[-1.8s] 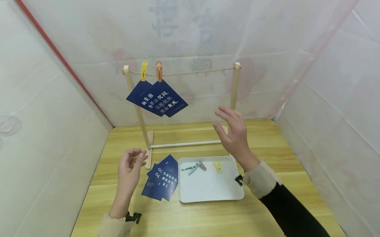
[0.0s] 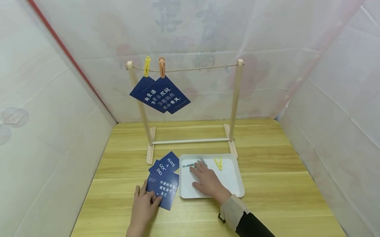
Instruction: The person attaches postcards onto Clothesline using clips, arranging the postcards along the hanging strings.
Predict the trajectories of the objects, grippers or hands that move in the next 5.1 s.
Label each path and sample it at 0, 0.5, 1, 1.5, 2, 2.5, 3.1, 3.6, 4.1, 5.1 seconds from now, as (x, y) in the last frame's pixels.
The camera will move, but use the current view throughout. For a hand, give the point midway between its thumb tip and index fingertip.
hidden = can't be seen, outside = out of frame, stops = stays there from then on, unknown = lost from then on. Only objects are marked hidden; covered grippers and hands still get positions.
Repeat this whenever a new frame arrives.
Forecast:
navy postcard with three lines of large Chinese text: (163, 189) (161, 192) (160, 193) (158, 194) (156, 195) (154, 195) (153, 181) (161, 175) (170, 177) (169, 164)
teal clothespin: (191, 166) (197, 181) (199, 185) (199, 185) (203, 183) (209, 182) (210, 180) (212, 182) (213, 178) (218, 163)
left hand: (159, 204) (156, 195) (156, 192) (153, 193) (151, 193) (150, 191) (148, 179) (154, 175) (161, 178) (161, 167)
right hand: (194, 177) (200, 187) (202, 189) (199, 189) (201, 187) (208, 182) (210, 182) (208, 187) (212, 181) (217, 167)

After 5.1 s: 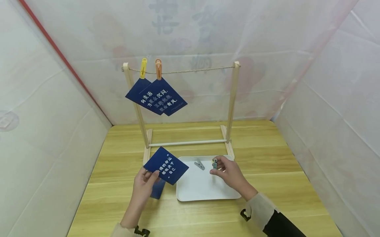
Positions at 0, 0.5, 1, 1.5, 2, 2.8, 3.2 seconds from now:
navy postcard with three lines of large Chinese text: (166, 166) (167, 161) (167, 157) (170, 148) (173, 143) (178, 131) (175, 120)
teal clothespin: (215, 165) (218, 160) (215, 151) (213, 137) (210, 129) (206, 110) (201, 95)
left hand: (158, 170) (159, 165) (158, 160) (161, 150) (164, 144) (170, 131) (166, 119)
right hand: (214, 168) (219, 162) (215, 154) (212, 141) (210, 129) (205, 107) (200, 92)

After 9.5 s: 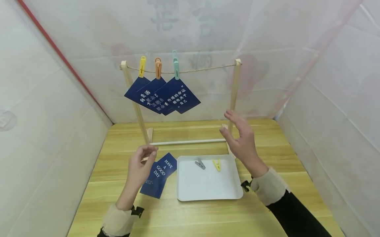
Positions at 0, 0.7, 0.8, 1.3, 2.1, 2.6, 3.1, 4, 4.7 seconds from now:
navy postcard with four lines of small Chinese text: (153, 184) (153, 184) (153, 184) (155, 184) (156, 194) (156, 199) (157, 205) (150, 202) (143, 198)
gray clothespin: (200, 164) (200, 164) (200, 164) (200, 164) (200, 164) (200, 164) (201, 162) hidden (209, 184)
left hand: (155, 152) (154, 179) (154, 180) (160, 189) (154, 199) (152, 202) (152, 203) (144, 202) (137, 196)
right hand: (225, 121) (229, 176) (227, 180) (222, 188) (223, 189) (218, 184) (199, 173) (204, 188) (206, 186)

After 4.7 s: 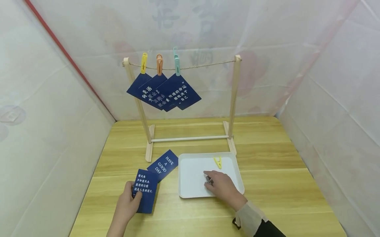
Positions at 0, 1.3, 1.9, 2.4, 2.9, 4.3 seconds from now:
navy postcard with four lines of small Chinese text: (145, 191) (162, 150) (172, 140) (179, 132) (184, 125) (192, 102)
gray clothespin: (210, 180) (215, 156) (217, 138) (219, 124) (220, 108) (213, 65)
left hand: (139, 191) (156, 154) (166, 142) (174, 134) (179, 125) (187, 104)
right hand: (207, 181) (217, 157) (219, 137) (220, 124) (223, 104) (215, 56)

